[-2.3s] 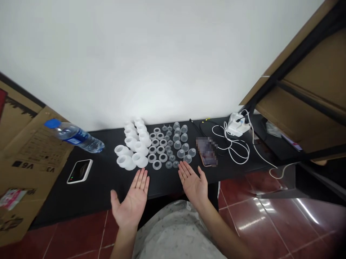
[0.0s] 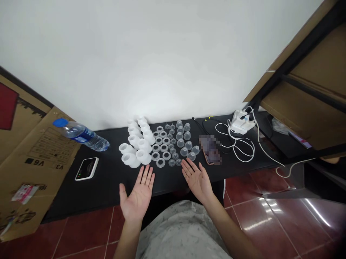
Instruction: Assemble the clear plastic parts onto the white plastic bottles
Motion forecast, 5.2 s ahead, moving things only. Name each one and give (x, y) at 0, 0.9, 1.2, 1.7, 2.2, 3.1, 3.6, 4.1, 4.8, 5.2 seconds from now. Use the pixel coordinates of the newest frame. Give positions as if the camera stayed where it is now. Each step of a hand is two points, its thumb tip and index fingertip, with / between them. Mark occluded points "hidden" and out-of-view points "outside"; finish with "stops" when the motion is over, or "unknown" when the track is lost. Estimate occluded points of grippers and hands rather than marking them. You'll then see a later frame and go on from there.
clear plastic screw ring: (161, 163) (161, 163) (161, 163) (161, 163) (161, 163) (161, 163) (161, 163) (161, 163) (166, 167) (170, 168)
left hand: (123, 183)/(142, 167) (123, 183)/(142, 167) (123, 183)/(143, 167) (123, 183)/(143, 167) (125, 184)/(144, 167) (155, 183)/(160, 182) (166, 183)/(169, 184) (170, 182)/(171, 170) (168, 172)/(167, 171) (171, 174)/(171, 173)
right hand: (199, 162)/(189, 158) (199, 162)/(189, 158) (198, 162)/(189, 158) (198, 163)/(188, 158) (197, 166)/(188, 159) (189, 176)/(185, 165) (191, 172)/(190, 168) (178, 167)/(177, 161) (180, 168)/(180, 164) (181, 170)/(176, 164)

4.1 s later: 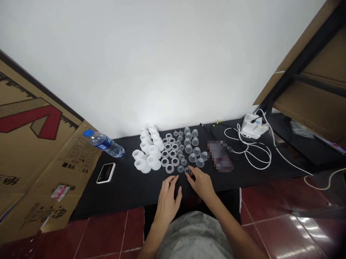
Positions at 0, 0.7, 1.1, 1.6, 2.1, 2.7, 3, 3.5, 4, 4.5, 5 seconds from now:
clear plastic screw ring: (170, 168) (175, 174) (179, 174) (181, 175) (183, 177) stops
clear silicone nipple: (187, 170) (189, 172) (186, 174) (187, 173) (184, 175) stops
left hand: (179, 188)/(179, 176) (176, 179)/(176, 178) (180, 180)/(180, 179) (181, 181)/(179, 177) (183, 182)/(182, 177) (181, 180)/(183, 179) stops
right hand: (187, 173)/(185, 167) (189, 175)/(188, 170) (189, 176)/(184, 170) (190, 175)/(189, 170) (187, 178)/(186, 173) (186, 182)/(184, 175) stops

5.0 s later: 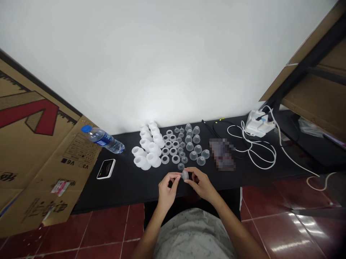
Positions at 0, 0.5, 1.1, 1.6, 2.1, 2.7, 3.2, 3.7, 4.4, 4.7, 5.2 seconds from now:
left hand: (178, 176)/(180, 177) (178, 179)/(180, 181) (177, 178)/(179, 180) (177, 175)/(179, 176) (178, 176)/(179, 177) (182, 179)/(181, 172) (182, 180)/(184, 176) (181, 178)/(183, 177) (184, 181)/(185, 182) (182, 180)/(184, 181) (180, 179)/(182, 180)
right hand: (185, 179)/(184, 170) (186, 179)/(185, 170) (186, 179)/(185, 170) (187, 180)/(185, 171) (187, 179)/(186, 170) (187, 180)/(186, 170) (186, 182)/(185, 172) (187, 180)/(184, 171) (188, 178)/(183, 173) (188, 179)/(184, 172) (188, 181)/(184, 180)

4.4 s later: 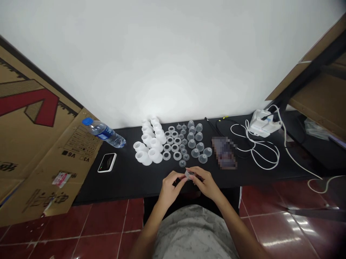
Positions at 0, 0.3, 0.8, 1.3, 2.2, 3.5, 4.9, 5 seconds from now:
clear silicone nipple: (187, 176) (186, 176) (184, 175) (185, 174) (186, 175) (191, 176) (194, 174) (194, 175)
white plastic bottle: (155, 155) (155, 155) (155, 155) (155, 155) (155, 155) (169, 174) (176, 174) (176, 174)
left hand: (186, 178)/(186, 179) (184, 177)/(185, 178) (181, 175)/(184, 177) (185, 178)/(185, 173) (181, 178)/(180, 174) (175, 177)/(167, 170) (173, 178)/(169, 166) (173, 178)/(169, 166)
right hand: (190, 175)/(185, 170) (190, 176)/(186, 169) (190, 178)/(186, 177) (191, 174)/(189, 180) (189, 180)/(193, 176) (187, 183)/(189, 171) (188, 180)/(191, 175) (188, 180)/(191, 175)

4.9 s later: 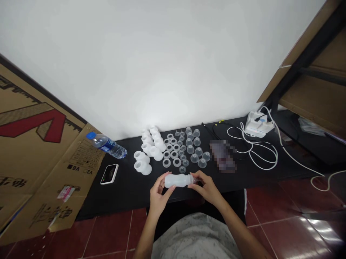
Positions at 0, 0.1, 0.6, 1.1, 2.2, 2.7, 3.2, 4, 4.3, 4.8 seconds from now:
right hand: (188, 186)/(191, 180) (188, 186)/(191, 181) (188, 189)/(190, 181) (187, 190)/(190, 181) (196, 176)/(196, 183) (196, 174)/(200, 189) (196, 176)/(198, 186) (195, 175)/(193, 180) (193, 179)/(192, 178) (193, 178)/(194, 182)

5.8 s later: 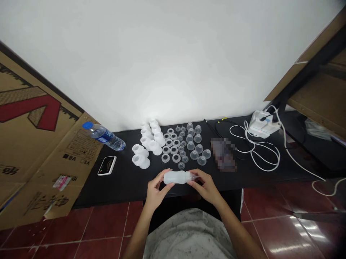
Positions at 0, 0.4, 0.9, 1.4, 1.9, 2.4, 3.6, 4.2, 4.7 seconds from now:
white plastic bottle: (175, 177) (175, 177) (175, 176) (174, 176) (174, 175) (174, 174) (173, 174) (172, 173) (169, 172)
clear plastic dome cap: (202, 160) (202, 160) (202, 160) (202, 160) (202, 160) (202, 160) (197, 169) (191, 171) (187, 176)
left hand: (172, 183)/(169, 170) (173, 184)/(169, 172) (172, 182)/(168, 170) (171, 181)/(168, 170) (171, 181)/(167, 169) (171, 180)/(167, 169) (171, 179)/(165, 168) (169, 179)/(162, 169) (165, 176)/(159, 164)
right hand: (188, 181)/(187, 174) (189, 180)/(188, 175) (194, 177)/(193, 170) (199, 171)/(198, 174) (200, 169)/(200, 174) (204, 167)/(203, 172) (203, 167)/(201, 165) (197, 172)/(193, 167) (189, 181)/(190, 177)

